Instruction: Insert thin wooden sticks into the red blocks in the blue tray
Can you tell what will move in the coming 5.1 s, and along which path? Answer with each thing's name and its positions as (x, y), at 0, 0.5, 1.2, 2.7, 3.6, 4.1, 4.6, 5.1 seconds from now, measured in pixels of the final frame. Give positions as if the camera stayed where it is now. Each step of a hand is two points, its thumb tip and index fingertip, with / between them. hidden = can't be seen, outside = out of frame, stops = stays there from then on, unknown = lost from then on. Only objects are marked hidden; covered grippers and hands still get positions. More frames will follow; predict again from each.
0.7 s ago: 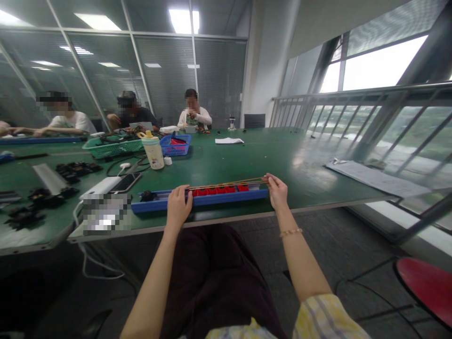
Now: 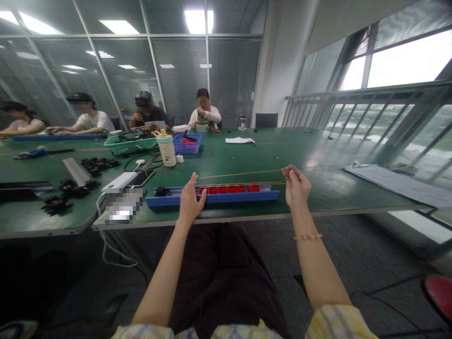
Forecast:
thin wooden stick: (240, 173) (237, 176) (237, 179) (240, 180) (239, 180) (242, 180) (245, 180) (252, 181)
left hand: (205, 192)/(195, 174) (195, 186)/(200, 180) (199, 183)/(200, 183) (197, 187)/(203, 182) (205, 189)/(207, 185) stops
right hand: (290, 171)/(290, 167) (281, 171)/(279, 168) (279, 177)/(277, 176) (288, 177)/(288, 180) (279, 178)/(276, 178) (286, 178)/(283, 176) (291, 179)/(292, 177) (291, 180)/(299, 182)

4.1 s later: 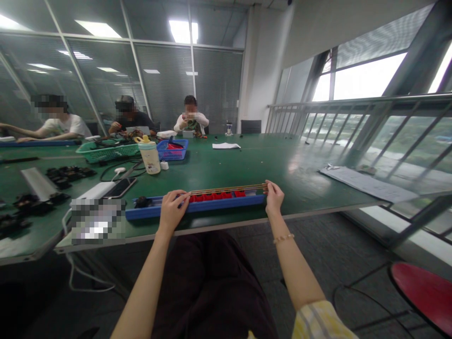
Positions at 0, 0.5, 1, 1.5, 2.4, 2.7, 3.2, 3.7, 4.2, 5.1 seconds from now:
thin wooden stick: (227, 187) (231, 187) (238, 187) (241, 187) (257, 188) (268, 192) (293, 198) (291, 191) (264, 185) (253, 187)
right hand: (269, 184)/(266, 181) (273, 184)/(274, 182) (274, 185)/(281, 186) (279, 187)/(282, 188) (296, 192)/(300, 191) (311, 194)/(314, 193) (327, 194)/(330, 191) (332, 205)/(341, 202) (297, 191)/(303, 191) (279, 197)/(276, 196)

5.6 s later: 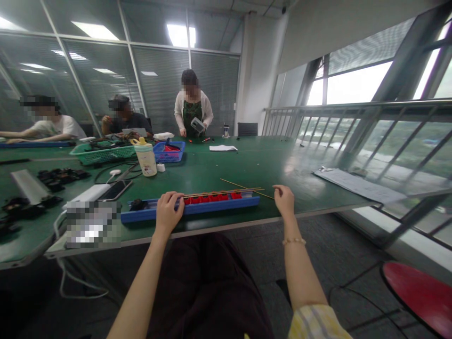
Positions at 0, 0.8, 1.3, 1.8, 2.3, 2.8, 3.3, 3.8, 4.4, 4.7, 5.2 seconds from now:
thin wooden stick: (225, 192) (223, 193) (223, 192) (225, 192) (228, 191) (231, 191) (235, 191) (245, 190) (258, 184) (258, 185) (250, 187)
right hand: (277, 190)/(272, 187) (259, 187)/(256, 188) (259, 187)/(256, 188) (262, 186)/(259, 186) (269, 186)/(267, 187) (269, 187)/(269, 185) (274, 186)/(274, 188) (286, 186)/(283, 190) (299, 188)/(296, 190) (296, 187)/(294, 189) (278, 189)/(279, 190)

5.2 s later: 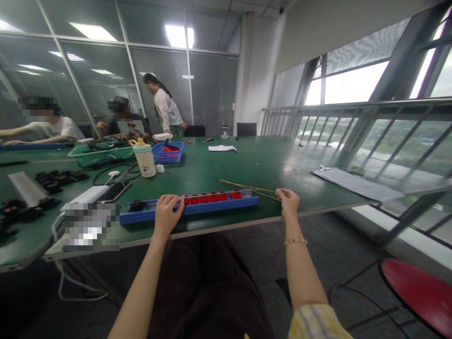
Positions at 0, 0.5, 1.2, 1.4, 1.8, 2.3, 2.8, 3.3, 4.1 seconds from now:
thin wooden stick: (220, 193) (220, 193) (220, 193) (220, 193) (220, 193) (221, 194) (225, 192) (237, 192) (249, 188)
right hand: (277, 189)/(278, 190) (269, 196)/(270, 198) (276, 198)/(271, 197) (276, 198)/(271, 197) (271, 185)/(267, 183) (260, 186)/(257, 192) (263, 185)/(262, 193) (284, 185)/(278, 191) (291, 190)/(286, 190)

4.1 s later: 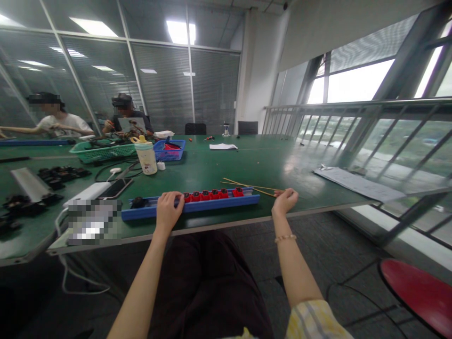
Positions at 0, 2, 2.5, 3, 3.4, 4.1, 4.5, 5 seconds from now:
thin wooden stick: (252, 188) (252, 188) (252, 188) (252, 188) (254, 189) (254, 188) (253, 174) (214, 182)
thin wooden stick: (256, 190) (256, 190) (256, 190) (258, 189) (256, 189) (255, 188) (252, 177) (212, 188)
thin wooden stick: (250, 186) hidden hidden (256, 187) (255, 187) (255, 186) (251, 178) (212, 192)
left hand: (183, 197)/(182, 197) (184, 197)/(183, 197) (184, 197)/(183, 197) (184, 197)/(183, 197) (184, 197)/(183, 197) (184, 197)/(182, 197) (183, 197)/(182, 197) (173, 195)/(173, 188)

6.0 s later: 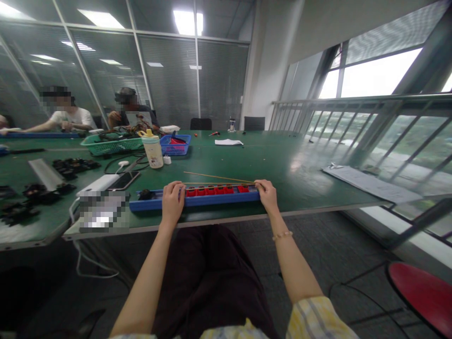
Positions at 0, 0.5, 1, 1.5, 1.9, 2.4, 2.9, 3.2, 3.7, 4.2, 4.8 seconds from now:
thin wooden stick: (220, 177) (221, 177) (221, 177) (222, 177) (228, 169) (227, 172) stops
thin wooden stick: (219, 184) (220, 184) (220, 182) (221, 182) (224, 175) (223, 181) (223, 184) stops

